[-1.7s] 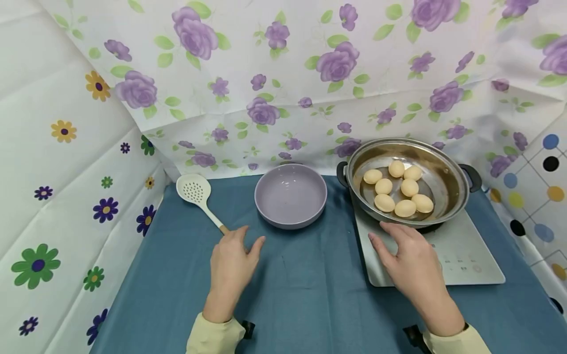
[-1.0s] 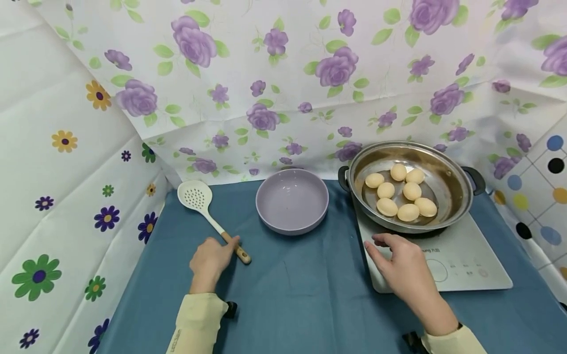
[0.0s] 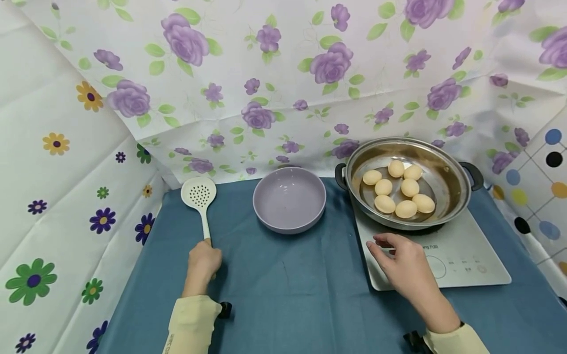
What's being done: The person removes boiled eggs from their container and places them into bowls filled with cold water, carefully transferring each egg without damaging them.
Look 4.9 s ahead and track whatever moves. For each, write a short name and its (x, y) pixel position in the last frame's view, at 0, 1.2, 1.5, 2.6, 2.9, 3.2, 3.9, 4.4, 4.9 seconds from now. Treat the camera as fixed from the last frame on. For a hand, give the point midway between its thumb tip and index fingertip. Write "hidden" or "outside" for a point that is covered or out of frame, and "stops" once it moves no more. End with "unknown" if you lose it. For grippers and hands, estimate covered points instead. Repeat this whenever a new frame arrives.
white slotted spoon with wooden handle: (203, 211) (214, 203) (218, 193) (252, 169) (259, 160) (268, 157) (302, 152) (328, 140) (344, 149)
left hand: (211, 246) (216, 242) (216, 236) (219, 211) (220, 201) (221, 194) (240, 179) (264, 167) (289, 164)
right hand: (364, 238) (367, 227) (390, 198) (462, 183) (458, 184) (460, 182) (465, 176) stops

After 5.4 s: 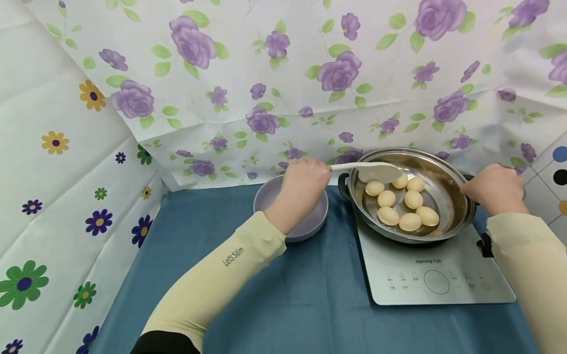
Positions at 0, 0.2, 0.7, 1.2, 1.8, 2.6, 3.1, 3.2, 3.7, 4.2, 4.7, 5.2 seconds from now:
white slotted spoon with wooden handle: (356, 166) (357, 167) (355, 169) (355, 174) (369, 194) (356, 180) (341, 174) (339, 173) (330, 173) (311, 171) (282, 178) (265, 190)
beige egg: (374, 188) (374, 188) (375, 190) (379, 195) (396, 212) (388, 185) (375, 176) (373, 175) (364, 174) (346, 171) (317, 175) (298, 189)
beige egg: (388, 216) (388, 216) (389, 218) (392, 223) (400, 227) (393, 221) stops
beige egg: (410, 222) (410, 222) (410, 222) (414, 225) (425, 231) (415, 226) stops
beige egg: (386, 199) (386, 199) (387, 201) (391, 206) (416, 216) (413, 211) stops
left hand: (313, 174) (312, 174) (311, 174) (312, 176) (321, 193) (300, 184) (283, 184) (280, 184) (271, 186) (255, 186) (229, 198) (217, 207)

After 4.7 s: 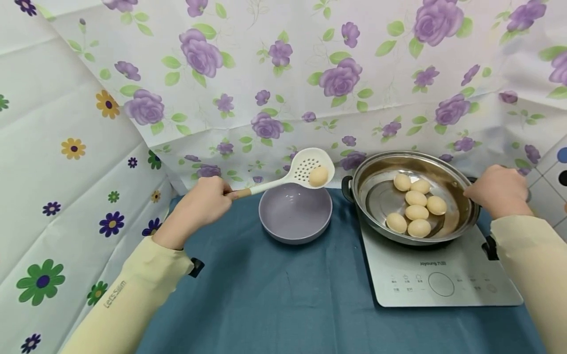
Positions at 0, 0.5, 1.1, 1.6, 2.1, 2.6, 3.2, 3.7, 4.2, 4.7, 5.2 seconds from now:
white slotted spoon with wooden handle: (286, 180) (269, 192) (267, 194) (267, 194) (267, 192) (285, 182) (335, 166) (357, 167) (365, 174) (371, 184) (374, 198)
beige egg: (318, 176) (300, 190) (297, 196) (304, 227) (304, 227) (304, 227) (304, 227) (304, 227) (304, 227) hidden hidden
left hand: (234, 200) (223, 209) (223, 212) (223, 211) (222, 211) (235, 204) (279, 187) (300, 187) (305, 191) (313, 194) (319, 199)

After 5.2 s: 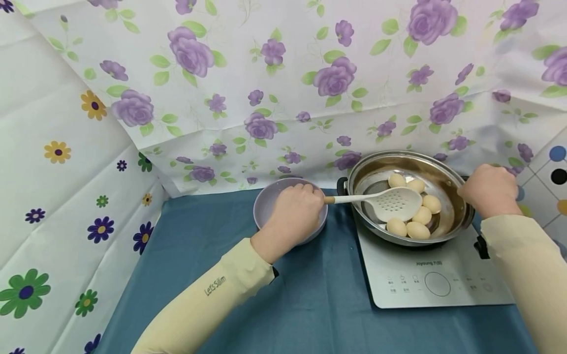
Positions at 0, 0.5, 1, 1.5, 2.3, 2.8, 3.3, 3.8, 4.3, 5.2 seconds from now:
white slotted spoon with wooden handle: (369, 199) (372, 205) (367, 208) (369, 213) (371, 212) (370, 208) (382, 217) (378, 212) (355, 191) (276, 186)
beige egg: (397, 228) (402, 230) (401, 232) (408, 230) (415, 229) (425, 229) (425, 228) (422, 221) (387, 191) (303, 180)
left hand: (314, 201) (315, 207) (308, 210) (306, 214) (308, 218) (309, 220) (319, 222) (317, 219) (293, 207) (226, 209)

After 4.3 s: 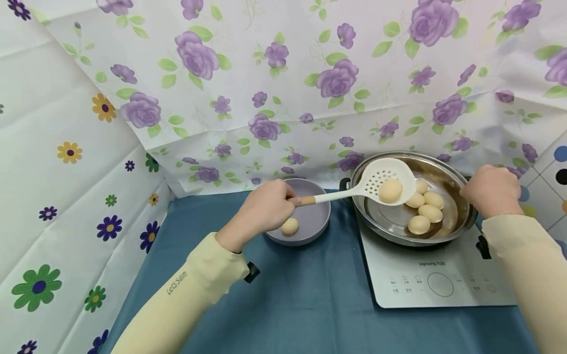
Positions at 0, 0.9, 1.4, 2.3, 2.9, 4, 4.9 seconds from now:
white slotted spoon with wooden handle: (357, 191) (279, 186) (268, 198) (273, 207) (272, 203) (270, 201) (277, 182)
beige egg: (390, 191) (305, 180) (295, 192) (300, 206) (300, 203) (311, 224) (311, 224)
left hand: (295, 206) (230, 209) (222, 219) (228, 227) (229, 224) (227, 223) (232, 213)

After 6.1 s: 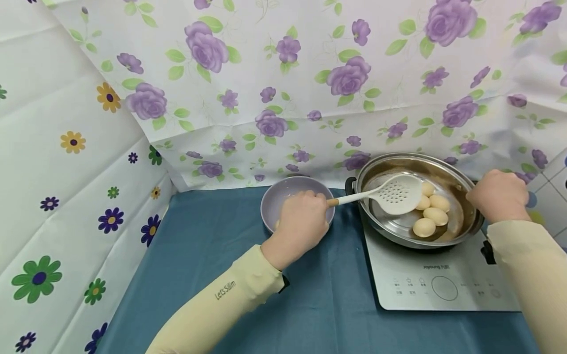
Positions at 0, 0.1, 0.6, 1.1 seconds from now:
white slotted spoon with wooden handle: (372, 195) (373, 196) (388, 202) (398, 210)
beige egg: (436, 216) (436, 216) (445, 219) (452, 217)
left hand: (316, 211) (317, 211) (331, 214) (336, 220)

